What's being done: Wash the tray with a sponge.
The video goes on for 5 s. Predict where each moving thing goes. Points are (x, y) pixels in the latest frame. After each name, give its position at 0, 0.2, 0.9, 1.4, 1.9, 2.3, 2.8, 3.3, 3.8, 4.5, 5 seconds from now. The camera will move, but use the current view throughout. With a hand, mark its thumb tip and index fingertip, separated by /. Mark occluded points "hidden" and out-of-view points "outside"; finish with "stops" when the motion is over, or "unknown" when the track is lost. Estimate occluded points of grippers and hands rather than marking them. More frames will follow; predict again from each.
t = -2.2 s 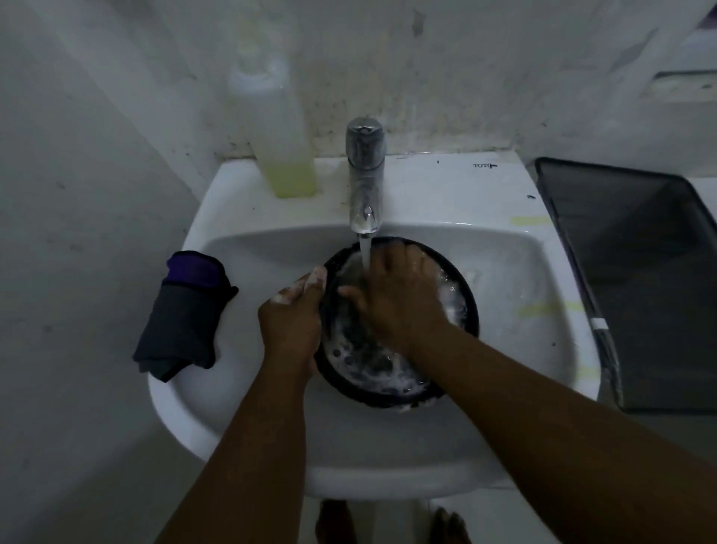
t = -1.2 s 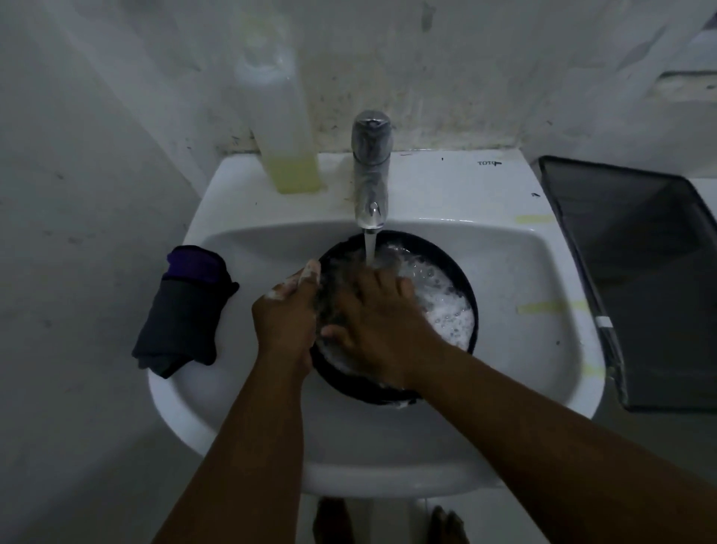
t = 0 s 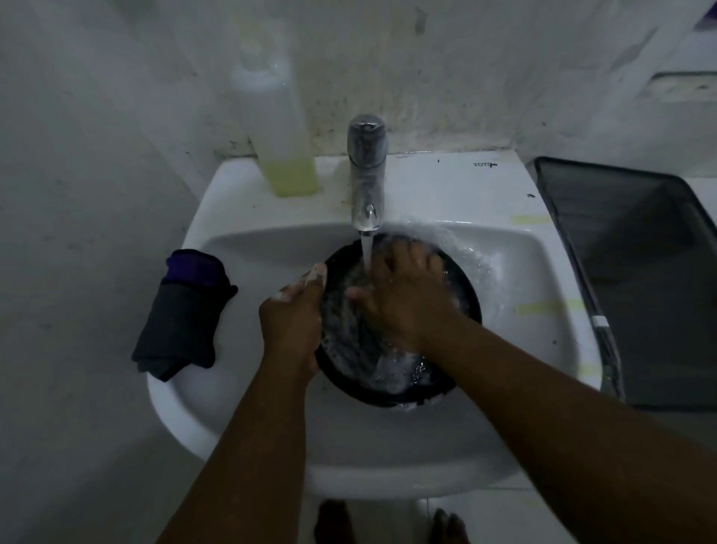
round black tray: (398, 321) (392, 320) (366, 329) (358, 310) (380, 292) (373, 314) (378, 308) (361, 305) (362, 305) (369, 305) (368, 302)
green and yellow sponge: hidden hidden (390, 308) (401, 266) (412, 227) (393, 264) hidden hidden hidden (361, 268) (396, 253)
left hand: (323, 267)/(320, 269) (313, 267)/(316, 273) (315, 288)/(318, 293) (309, 288)/(321, 294) (327, 226)/(330, 286) (304, 238)/(330, 293) (282, 247)/(319, 282) (269, 241)/(303, 275) (263, 240)/(295, 272) (276, 236)/(304, 270) (329, 244)/(298, 250)
right hand: (352, 289)/(371, 264) (320, 343)/(336, 329) (351, 297)/(386, 319) (383, 253)/(407, 298) (450, 187)/(422, 231) (411, 224)/(417, 251) (347, 262)/(364, 248) (349, 256)/(374, 224) (323, 286)/(331, 243) (350, 260)/(375, 230) (373, 237)/(414, 232)

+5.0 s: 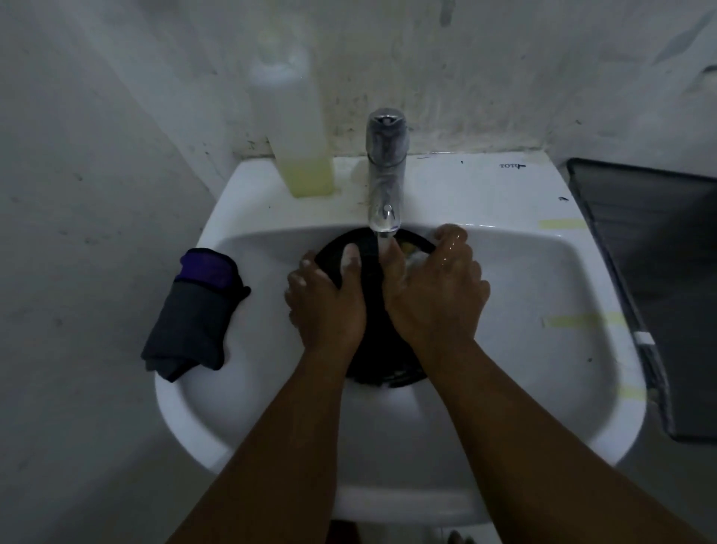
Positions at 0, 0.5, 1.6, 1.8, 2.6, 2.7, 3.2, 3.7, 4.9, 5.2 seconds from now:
round black tray: (383, 308) (372, 307) (370, 327) (371, 327) (378, 320) (375, 323) (374, 319) (383, 318) (379, 325) (379, 324)
green and yellow sponge: (413, 257) hidden (401, 265) (401, 261) (411, 265) (389, 257) (398, 265) (361, 260) (384, 262) (394, 257)
left hand: (343, 246)/(312, 252) (378, 243)/(369, 249) (418, 258)/(372, 259) (407, 254)/(380, 253) (417, 256)/(383, 254) (392, 248)/(365, 255) (383, 248)/(361, 245) (360, 249)/(340, 257) (375, 253)/(355, 250) (392, 261)/(365, 258)
right hand: (390, 240)/(433, 236) (421, 235)/(413, 259) (459, 235)/(418, 265) (462, 233)/(423, 270) (466, 230)/(429, 272) (463, 231)/(426, 277) (463, 231)/(426, 276) (411, 243)/(429, 251) (420, 245)/(426, 287) (420, 244)/(426, 286)

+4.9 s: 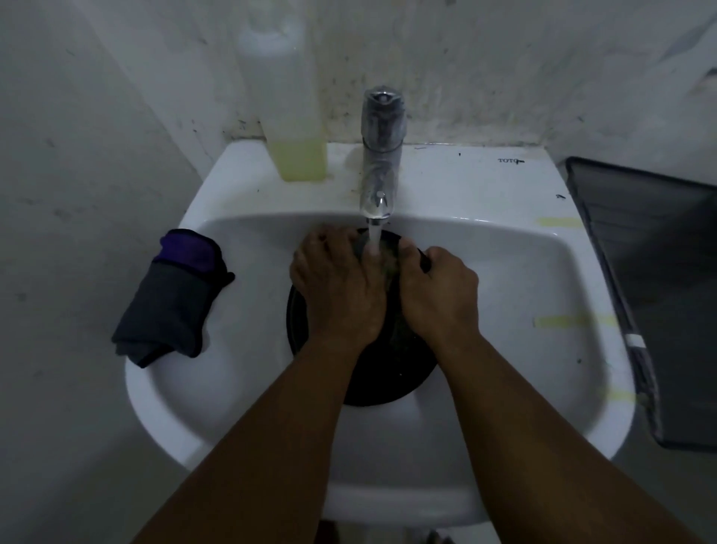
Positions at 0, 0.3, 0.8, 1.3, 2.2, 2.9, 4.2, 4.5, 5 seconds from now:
round black tray: (367, 319) (368, 317) (376, 316) (386, 296) (402, 332) (406, 332) (372, 292) stops
green and yellow sponge: (376, 254) (386, 248) (346, 265) (352, 272) (372, 317) (371, 305) hidden (454, 213) (465, 181)
left hand: (367, 243)/(347, 240) (384, 252)/(357, 249) (335, 256)/(322, 272) (316, 244)/(339, 265) (393, 283)/(370, 298) (354, 268)/(350, 247) (321, 232)/(321, 229) stops
right hand: (414, 237)/(418, 281) (414, 236)/(418, 280) (419, 238)/(427, 286) (402, 284)/(429, 325) (350, 420)/(368, 385) (375, 277)/(380, 276) (399, 249)/(418, 251) (494, 100)/(510, 133) (437, 190)/(488, 170)

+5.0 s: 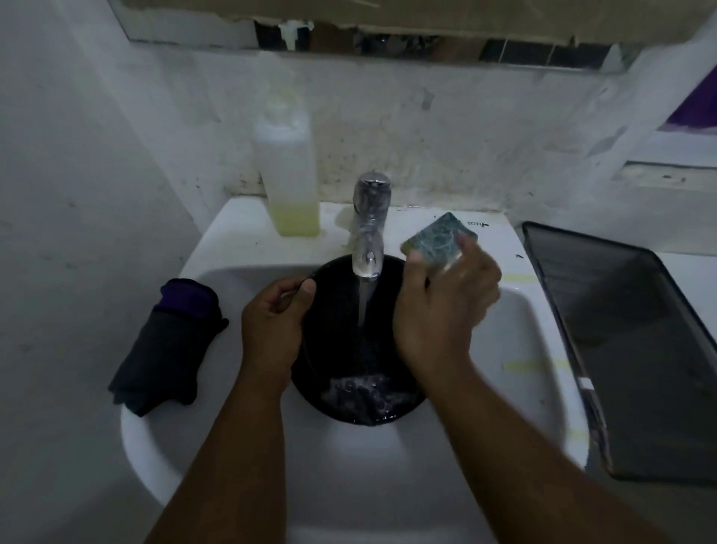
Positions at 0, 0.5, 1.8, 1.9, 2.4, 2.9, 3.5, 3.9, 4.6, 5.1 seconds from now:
round black tray: (364, 340) (373, 347) (359, 345) (368, 347) (399, 353) (379, 369) (373, 375) (370, 381) (363, 371) (377, 376)
left hand: (309, 285)/(312, 283) (304, 287)/(310, 291) (290, 288)/(296, 290) (297, 289)/(302, 290) (369, 289)/(372, 291) (331, 313)/(344, 300) (353, 311)/(351, 301) (387, 308)/(374, 292) (379, 306)/(371, 282) (353, 295)/(356, 286)
right hand: (417, 254)/(458, 238) (328, 376)/(332, 316) (402, 380)/(397, 333) (434, 361)/(461, 303) (431, 411)/(423, 347) (361, 440)/(337, 359) (390, 330)/(423, 306) (399, 324)/(410, 305) (393, 318)/(412, 300) (364, 326)/(377, 307)

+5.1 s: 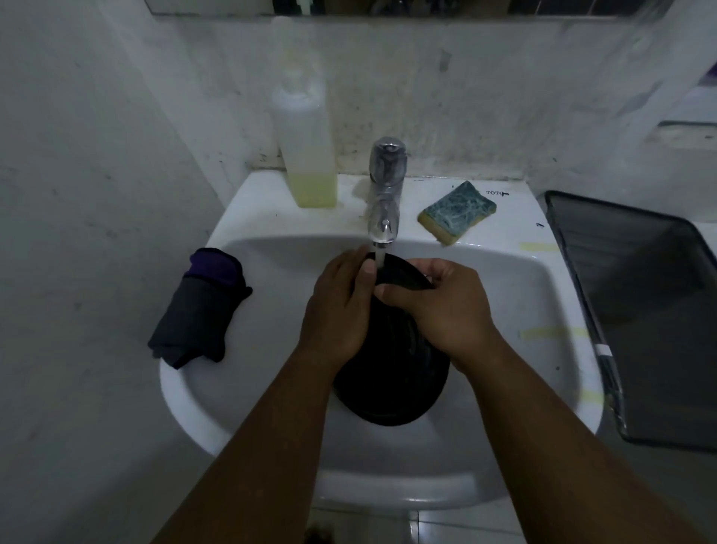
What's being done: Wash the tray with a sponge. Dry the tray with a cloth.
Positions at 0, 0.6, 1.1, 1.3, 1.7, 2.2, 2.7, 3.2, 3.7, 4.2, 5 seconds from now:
round black tray: (392, 340) (394, 322) (381, 337) (384, 339) (378, 333) (374, 328) (371, 308) (354, 314) (337, 324) (317, 333) (339, 341)
left hand: (369, 262)/(372, 255) (378, 286)/(359, 289) (344, 288)/(354, 281) (337, 288)/(352, 282) (328, 284)/(346, 274) (328, 279)/(338, 265) (313, 273)/(329, 256) (319, 286)/(317, 258) (334, 301)/(325, 250) (327, 309)/(304, 248) (326, 295)/(313, 251)
right hand: (379, 290)/(393, 273) (355, 354)/(352, 328) (345, 299)/(359, 301) (341, 319)/(371, 290) (360, 300)/(375, 284) (376, 265)/(387, 248) (377, 158)/(369, 131) (374, 251)/(392, 200) (351, 257)/(332, 281) (364, 269)/(304, 279) (351, 282)/(294, 294)

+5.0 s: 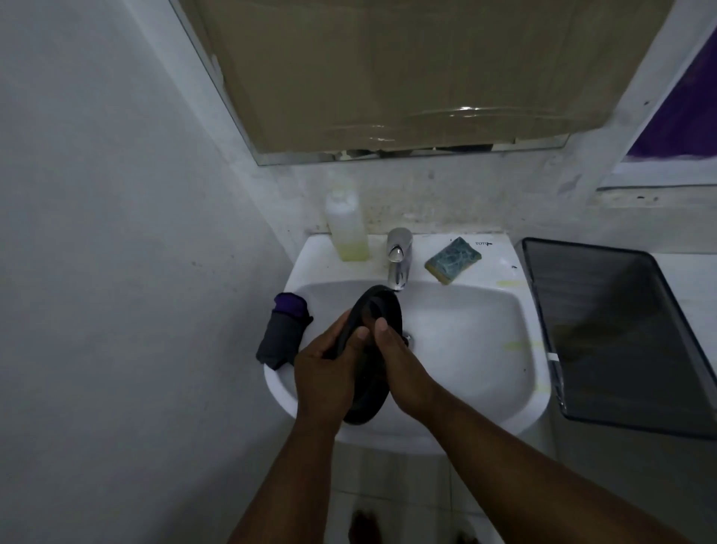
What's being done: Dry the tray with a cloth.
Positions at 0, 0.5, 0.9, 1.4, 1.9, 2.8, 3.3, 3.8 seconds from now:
round black tray: (370, 353) (346, 356) (250, 300) (221, 285) (223, 286) (490, 258) (716, 280) (689, 302)
gray and purple cloth: (283, 330) (283, 330) (282, 334) (281, 338) (287, 331) (647, 250) (713, 271) (660, 274)
left hand: (362, 330)/(355, 310) (324, 330)/(311, 314) (225, 288)/(215, 276) (203, 281)/(184, 265) (185, 278)/(169, 268) (419, 224)/(417, 212) (653, 231)/(627, 232) (611, 248)/(618, 250)
right hand: (375, 323)/(346, 329) (356, 326)/(333, 325) (333, 301)/(315, 310) (295, 291)/(300, 327) (302, 289)/(300, 333) (598, 209)/(608, 245) (681, 249)/(675, 244) (640, 253)/(636, 249)

